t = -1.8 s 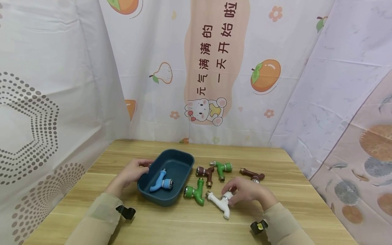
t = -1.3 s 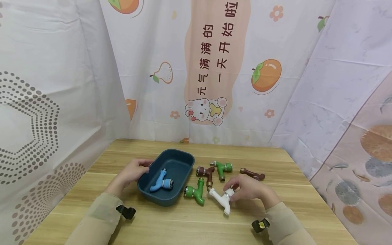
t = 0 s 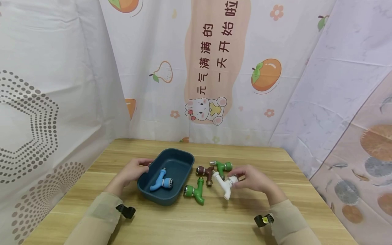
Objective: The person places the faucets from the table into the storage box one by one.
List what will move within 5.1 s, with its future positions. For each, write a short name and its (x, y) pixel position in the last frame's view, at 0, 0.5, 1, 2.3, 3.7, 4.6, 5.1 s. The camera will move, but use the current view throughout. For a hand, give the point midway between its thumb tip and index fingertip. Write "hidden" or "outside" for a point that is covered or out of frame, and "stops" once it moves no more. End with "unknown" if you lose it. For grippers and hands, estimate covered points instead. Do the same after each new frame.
white faucet: (225, 185) (225, 183) (222, 180) (206, 169) (189, 162) (178, 165) (173, 170)
right hand: (229, 185) (229, 183) (226, 180) (210, 167) (193, 161) (181, 163) (176, 168)

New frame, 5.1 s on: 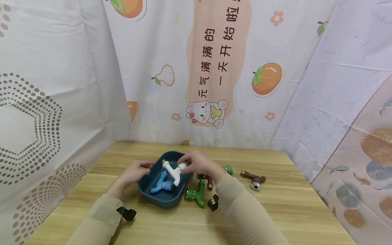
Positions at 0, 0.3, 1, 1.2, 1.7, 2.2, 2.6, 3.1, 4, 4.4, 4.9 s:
white faucet: (175, 172) (173, 176) (168, 184) (168, 189) (169, 192) stops
right hand: (177, 170) (175, 173) (170, 180) (170, 183) (170, 181) (170, 180) (172, 177) (178, 172) (195, 165) (205, 162) (217, 159)

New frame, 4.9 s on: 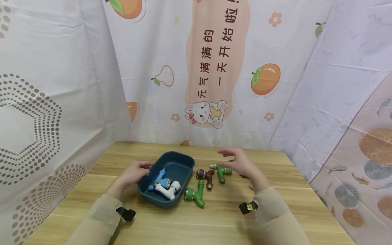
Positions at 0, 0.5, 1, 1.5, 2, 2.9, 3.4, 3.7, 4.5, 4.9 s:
brown faucet: (250, 180) (250, 180) (250, 180) (250, 180) (250, 180) (253, 178) (253, 178) (253, 177) (253, 174) (253, 171)
right hand: (217, 159) (229, 159) (240, 161) (246, 167) (250, 176) (251, 183) (251, 183) (252, 184) (253, 181) (254, 178)

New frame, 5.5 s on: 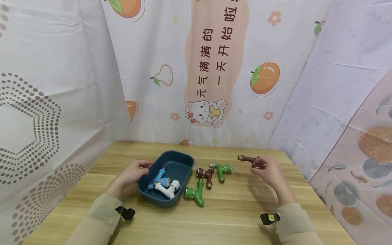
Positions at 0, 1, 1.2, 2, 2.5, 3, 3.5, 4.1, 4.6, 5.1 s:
brown faucet: (252, 161) (251, 161) (250, 161) (242, 162) (234, 162) (225, 159) (216, 157) (206, 155) (195, 154) (186, 156)
right hand: (253, 169) (252, 168) (251, 169) (243, 169) (235, 169) (226, 166) (217, 163) (206, 162) (196, 161) (186, 162)

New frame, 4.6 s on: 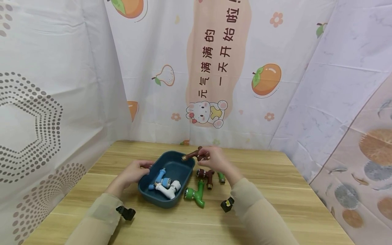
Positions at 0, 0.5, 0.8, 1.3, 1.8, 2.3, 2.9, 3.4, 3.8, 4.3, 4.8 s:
brown faucet: (196, 154) (187, 156) (183, 157) (176, 162) (169, 166) (166, 170) (164, 174) stops
right hand: (197, 161) (187, 162) (183, 163) (176, 167) (171, 172) (166, 175) (167, 175) (169, 171) (173, 167) (180, 163) (188, 160)

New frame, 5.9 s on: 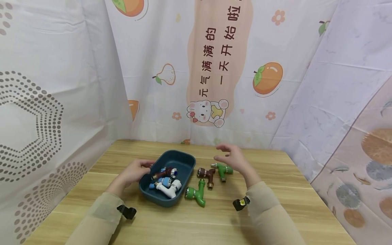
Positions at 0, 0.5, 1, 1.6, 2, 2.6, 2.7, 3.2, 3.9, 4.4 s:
right hand: (214, 154) (222, 153) (227, 155) (229, 159) (227, 163) (224, 168) stops

